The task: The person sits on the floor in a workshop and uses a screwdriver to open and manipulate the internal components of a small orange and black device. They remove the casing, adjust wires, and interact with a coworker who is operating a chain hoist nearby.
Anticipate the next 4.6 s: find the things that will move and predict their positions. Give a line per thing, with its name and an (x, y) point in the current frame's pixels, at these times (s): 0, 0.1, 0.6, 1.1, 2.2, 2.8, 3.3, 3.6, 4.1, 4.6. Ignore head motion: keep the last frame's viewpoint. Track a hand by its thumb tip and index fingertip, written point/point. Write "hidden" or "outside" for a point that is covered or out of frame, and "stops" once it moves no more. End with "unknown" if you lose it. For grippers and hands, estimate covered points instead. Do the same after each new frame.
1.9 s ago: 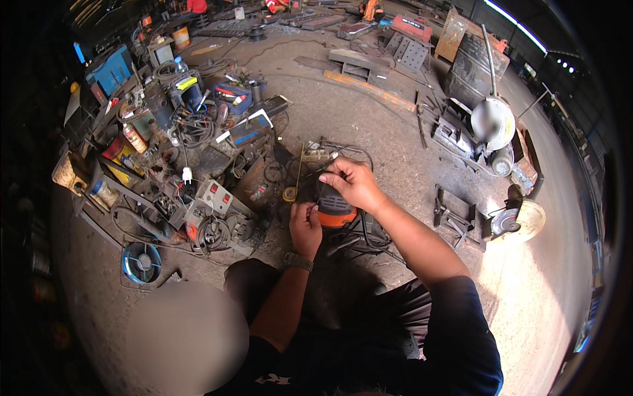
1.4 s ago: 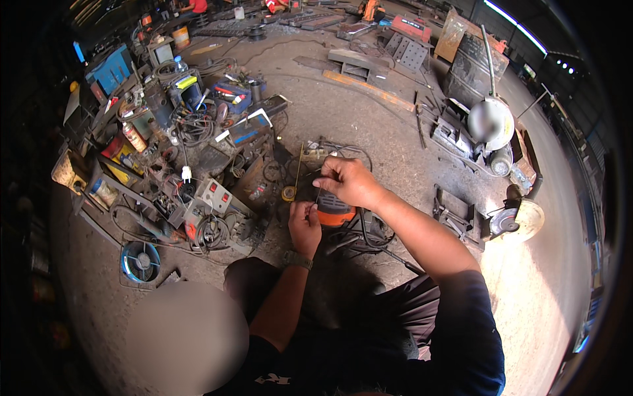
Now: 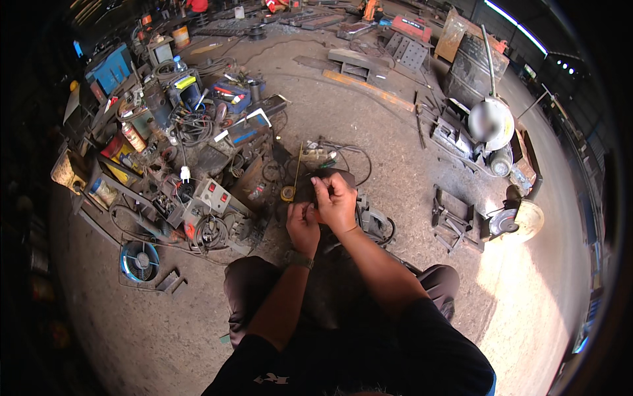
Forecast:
right hand: (314, 181)/(323, 186) (317, 178)/(325, 182) (313, 196)/(304, 193) (316, 175)/(313, 175) (303, 187)/(303, 185) (303, 174)/(303, 177) (312, 185)/(320, 183) (309, 187)/(312, 183) (302, 192)/(302, 186) (320, 194)/(322, 185)

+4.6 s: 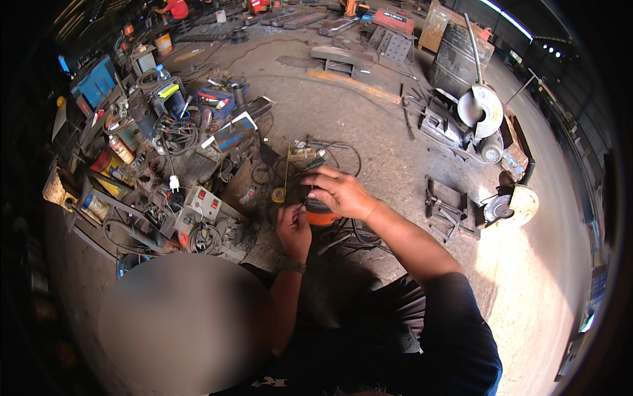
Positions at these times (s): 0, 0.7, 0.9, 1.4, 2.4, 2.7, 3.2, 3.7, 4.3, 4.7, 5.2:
right hand: (308, 195)/(309, 185) (309, 201)/(301, 199) (298, 187)/(300, 190) (307, 190)/(314, 182) (306, 198)/(297, 194) (300, 197)/(297, 191) (297, 185)/(293, 180) (299, 193)/(314, 192) (309, 193)/(296, 192) (307, 196)/(295, 194) (295, 195)/(295, 193)

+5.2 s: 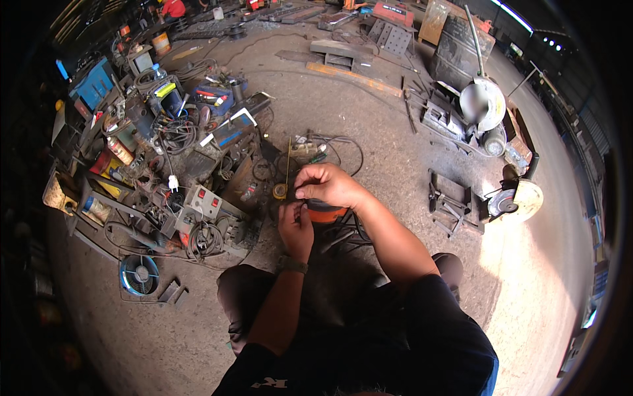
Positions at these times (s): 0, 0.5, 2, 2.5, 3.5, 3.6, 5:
right hand: (296, 193)/(296, 190) (304, 182)/(315, 184) (310, 191)/(308, 183) (298, 189)/(308, 184) (313, 198)/(305, 187) (324, 196)/(311, 185) (317, 194)/(323, 183)

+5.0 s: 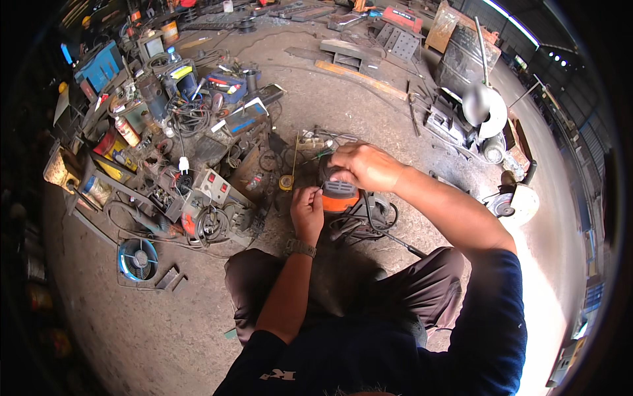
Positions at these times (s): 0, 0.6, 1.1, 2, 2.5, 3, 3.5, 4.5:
thin metal hex key: (324, 182) (319, 179) (324, 181) (321, 182) (320, 173) (330, 163) (376, 174) (375, 178)
left hand: (320, 191)/(318, 190) (320, 187)/(319, 186) (322, 187)/(321, 185) (319, 188)/(317, 185) (320, 189)/(318, 187) (316, 186)/(315, 183) (315, 145)/(316, 156) (364, 197)/(360, 187)
right hand: (334, 176)/(339, 167) (342, 173)/(326, 169) (340, 175)/(329, 175) (318, 168)/(326, 170) (325, 159)/(327, 161) (336, 144)/(335, 146) (386, 165)/(384, 169) (386, 170)/(385, 174)

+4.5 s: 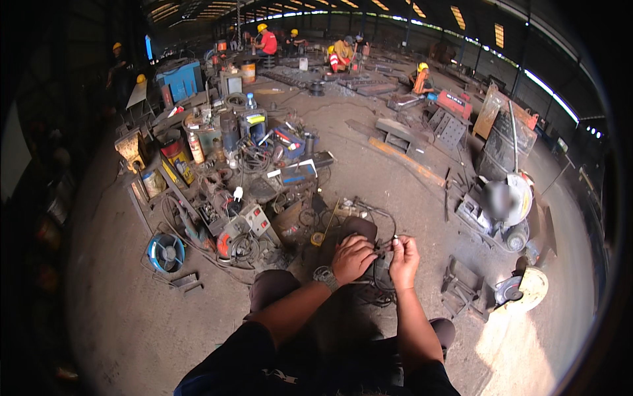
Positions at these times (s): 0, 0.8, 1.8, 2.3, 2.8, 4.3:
thin metal hex key: (386, 245) (406, 297) (405, 249) (403, 217) (328, 229) (331, 231)
left hand: (374, 259)/(373, 251) (318, 274)/(317, 272) (336, 228)/(334, 231) (333, 230)/(332, 220) (333, 231)/(335, 236) (332, 187)/(330, 185)
right hand: (396, 240)/(395, 243) (401, 298)/(410, 296) (393, 316)/(401, 318) (404, 219)/(403, 216) (328, 228)/(325, 217) (345, 220)/(335, 220)

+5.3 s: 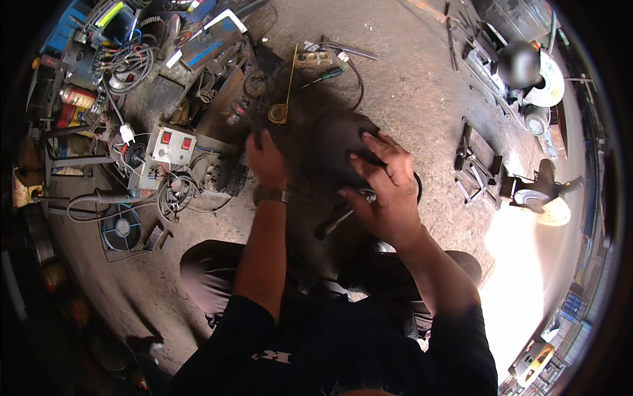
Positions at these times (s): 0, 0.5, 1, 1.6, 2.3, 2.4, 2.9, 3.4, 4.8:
black power cable: (257, 134) (356, 47) (251, 29) (545, 215) (456, 207) (435, 203) (339, 192) (306, 211) (353, 241)
left hand: (262, 132)/(263, 136) (313, 99)/(318, 68) (243, 123)/(253, 61) outside (493, 203)/(494, 197) (472, 199)/(472, 192) (273, 209)/(276, 202) (262, 191)/(268, 178) (365, 184)/(360, 175)
right hand: (347, 191)/(350, 160) (342, 35)/(359, 3) outside (520, 213)/(516, 211) (381, 259)/(381, 257) (358, 259)/(358, 255) (316, 258)/(313, 254) (264, 258)/(265, 242) (348, 309)/(340, 286)

